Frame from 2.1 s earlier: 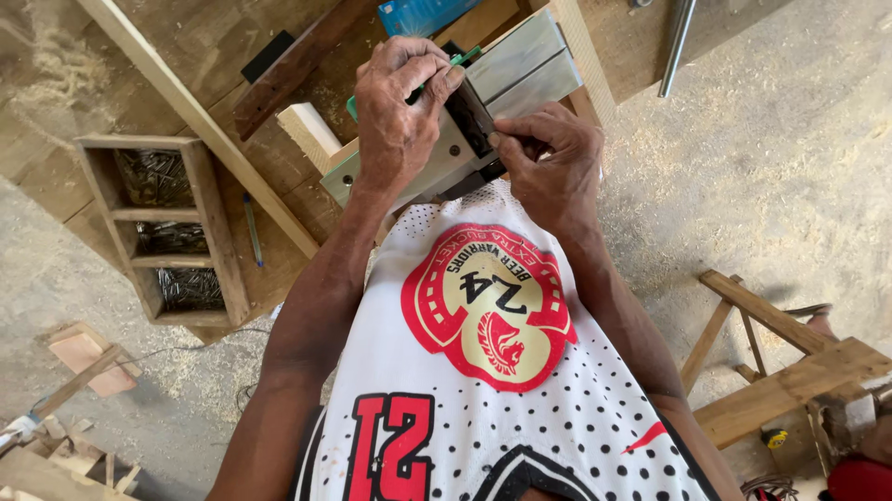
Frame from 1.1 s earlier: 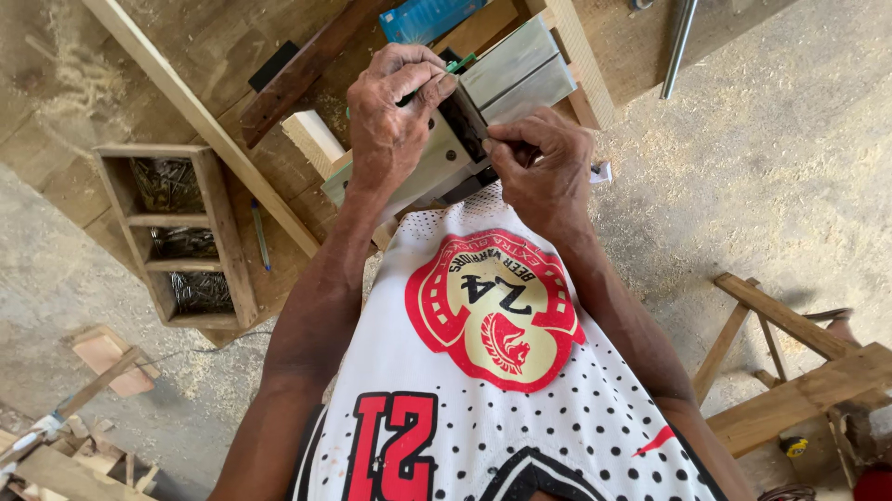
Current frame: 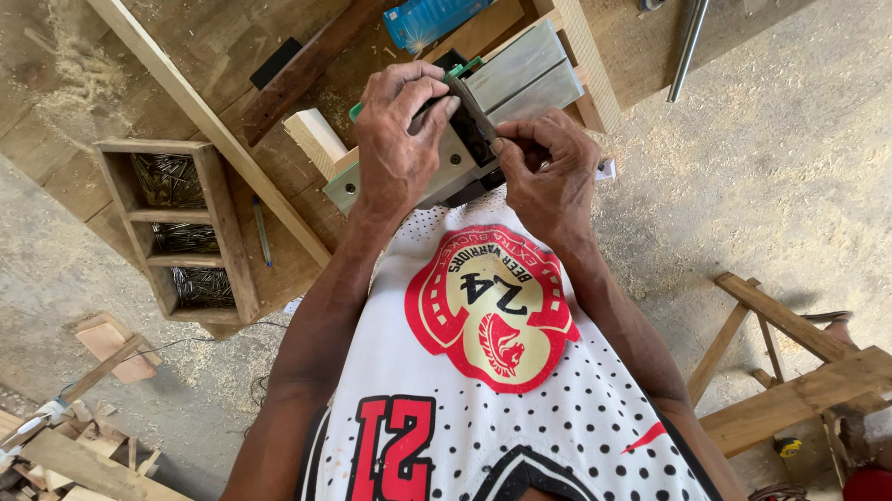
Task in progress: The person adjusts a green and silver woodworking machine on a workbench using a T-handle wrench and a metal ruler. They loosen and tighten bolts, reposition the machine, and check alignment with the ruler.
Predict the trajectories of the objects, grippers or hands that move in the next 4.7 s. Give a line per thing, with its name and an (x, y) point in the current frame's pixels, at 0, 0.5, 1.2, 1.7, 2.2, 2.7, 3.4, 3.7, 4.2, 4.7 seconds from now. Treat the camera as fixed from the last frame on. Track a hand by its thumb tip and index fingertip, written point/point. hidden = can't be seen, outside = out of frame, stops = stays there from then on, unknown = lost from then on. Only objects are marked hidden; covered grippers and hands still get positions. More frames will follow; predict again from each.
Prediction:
slotted metal planer blade: (472, 110) (472, 111) (478, 110) (477, 112) (482, 122) (641, 59) (624, 21) (617, 30) (618, 31) (633, 35)
left hand: (457, 100)/(447, 92) (451, 107)/(442, 102) (454, 113)/(445, 106) (451, 114)/(445, 107) (453, 114)/(445, 111) (451, 115)/(449, 107) (470, 81)/(464, 80) (478, 77)/(467, 79) (512, 135)/(510, 130) (477, 94)/(468, 90)
right hand: (499, 142)/(499, 132) (500, 135)/(501, 130) (504, 132)/(505, 130) (503, 138)/(509, 138) (505, 146)/(509, 143) (639, 80)/(638, 83) (630, 43)/(629, 39) (622, 50)/(623, 52) (615, 57)/(619, 64) (630, 57)/(633, 58)

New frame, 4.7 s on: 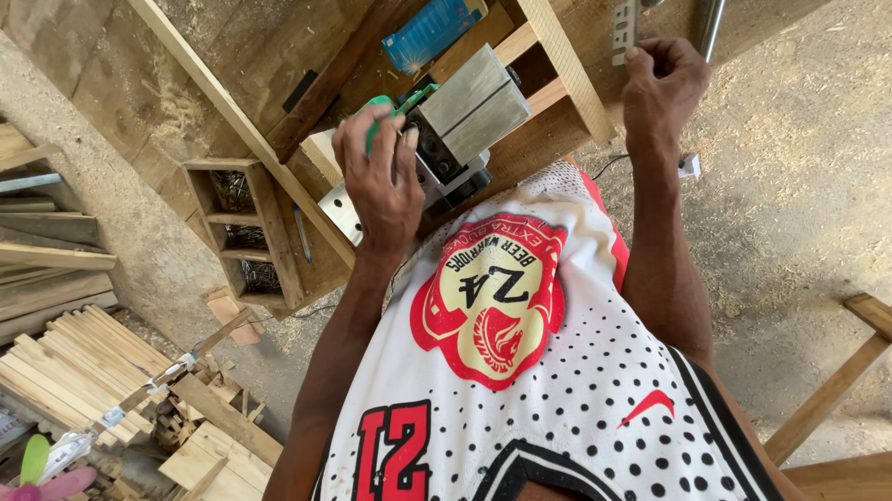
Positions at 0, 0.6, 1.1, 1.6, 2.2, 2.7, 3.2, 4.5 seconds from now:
slotted metal planer blade: (624, 31) (629, 53) (477, 151) (433, 160) (585, 44) (524, 3) stops
left hand: (412, 131)/(408, 127) (408, 130)/(409, 115) (395, 124)/(396, 130) (397, 128)/(392, 128) (402, 131)/(392, 121) (387, 124)/(378, 117) (368, 147)/(358, 138) (359, 68)/(347, 50)
right hand: (634, 51)/(637, 53) (638, 69)/(637, 76) (506, 159)/(503, 160) (465, 173)/(470, 170) (603, 71)/(602, 71) (625, 38)/(618, 45) outside (561, 35)/outside

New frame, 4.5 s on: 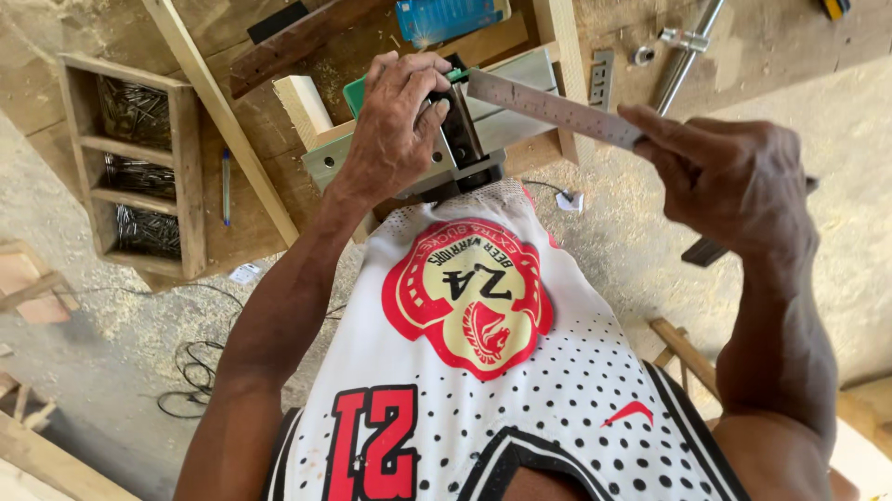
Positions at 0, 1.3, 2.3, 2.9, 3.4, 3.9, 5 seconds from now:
slotted metal planer blade: (601, 79) (601, 79) (601, 79) (601, 79) (601, 79) (614, 64) (524, 208)
metal try square ruler: (655, 141) (591, 190) (804, 66) hidden hidden hidden hidden
left hand: (443, 106)/(443, 89) (438, 89)/(437, 80) (451, 97)/(448, 91) (462, 105)/(458, 100) (455, 109)/(453, 104) (444, 102)/(448, 98) (439, 99)/(440, 92)
right hand: (642, 147)/(632, 117) (582, 190)/(572, 167) (788, 74)/(760, 81) unknown

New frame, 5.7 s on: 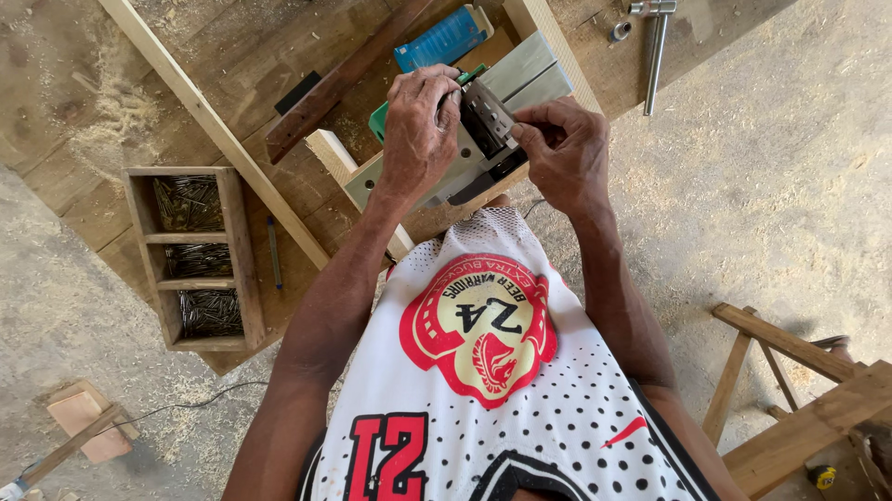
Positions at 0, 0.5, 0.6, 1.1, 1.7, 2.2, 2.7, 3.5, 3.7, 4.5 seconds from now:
slotted metal planer blade: (492, 114) (485, 114) (485, 112) (488, 105) (486, 103) (492, 105) (495, 109) (531, 109) (527, 115) (538, 119)
left hand: (456, 96)/(457, 92) (463, 88)/(460, 85) (464, 85)/(461, 83) (470, 84)/(461, 84) (471, 84)/(462, 86) (473, 86)/(463, 87) (473, 82)/(466, 83) (483, 85)/(479, 86) (478, 88)/(476, 88) (477, 100)/(475, 92)
right hand: (515, 129)/(513, 124) (502, 134)/(501, 123) (500, 134)/(501, 121) (510, 139)/(505, 131) (512, 138)/(506, 128) (514, 140)/(505, 127) (513, 137)/(509, 133) (519, 140)/(517, 133) (518, 143)/(515, 134) (510, 154)/(510, 142)

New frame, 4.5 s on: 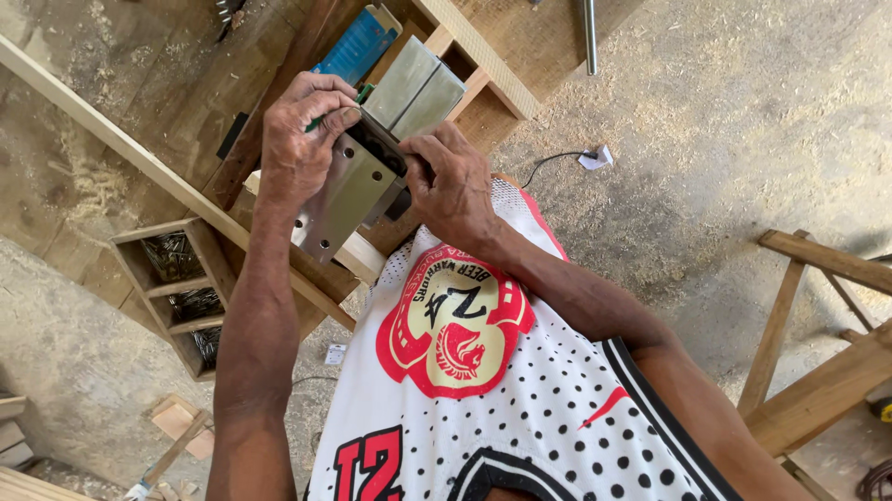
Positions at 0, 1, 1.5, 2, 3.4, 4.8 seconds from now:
slotted metal planer blade: (381, 134) (387, 126) (388, 117) (383, 119) (369, 98) (547, 62)
left hand: (361, 113)/(359, 105) (363, 111)/(362, 108) (363, 105)/(361, 100) (364, 115)/(355, 105) (348, 105)/(341, 92) (385, 127)/(360, 114)
right hand: (412, 160)/(406, 148) (406, 147)/(416, 151) (408, 135)/(418, 142) (400, 136)/(411, 141) (389, 103)/(395, 112) (570, 50)/(528, 53)

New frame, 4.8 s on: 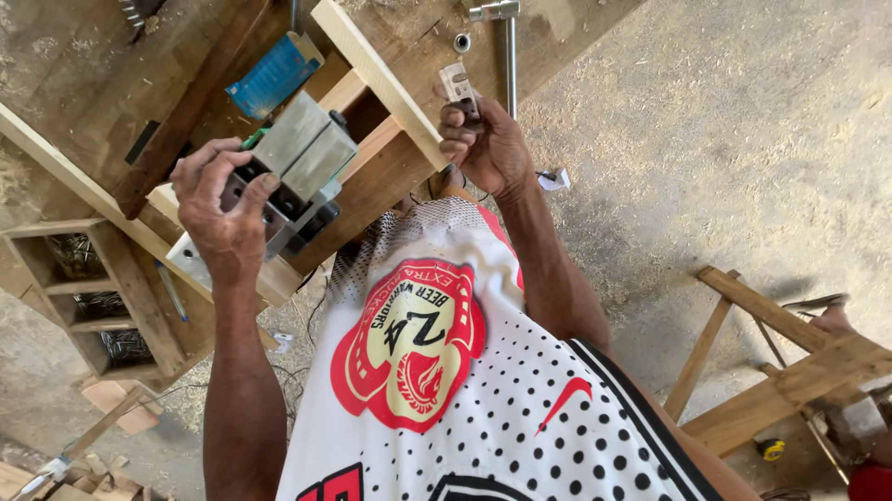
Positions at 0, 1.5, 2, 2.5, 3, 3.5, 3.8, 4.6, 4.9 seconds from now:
slotted metal planer blade: (461, 97) (408, 113) stops
left hand: (280, 169)/(254, 155) (239, 187)/(227, 185) (228, 191)/(225, 185) (204, 98)/(211, 93) (217, 109)/(221, 101) (272, 82)/(279, 73) (289, 84)/(302, 80) (286, 261)/(273, 246) (282, 256)/(277, 247)
right hand: (481, 89)/(441, 87) (275, 234)/(255, 223) (282, 264)/(274, 251) (247, 263)/(240, 252) (244, 261)/(237, 253) (297, 232)/(288, 223) (297, 237)/(281, 225) (367, 185)/(361, 183) (376, 199)/(373, 195)

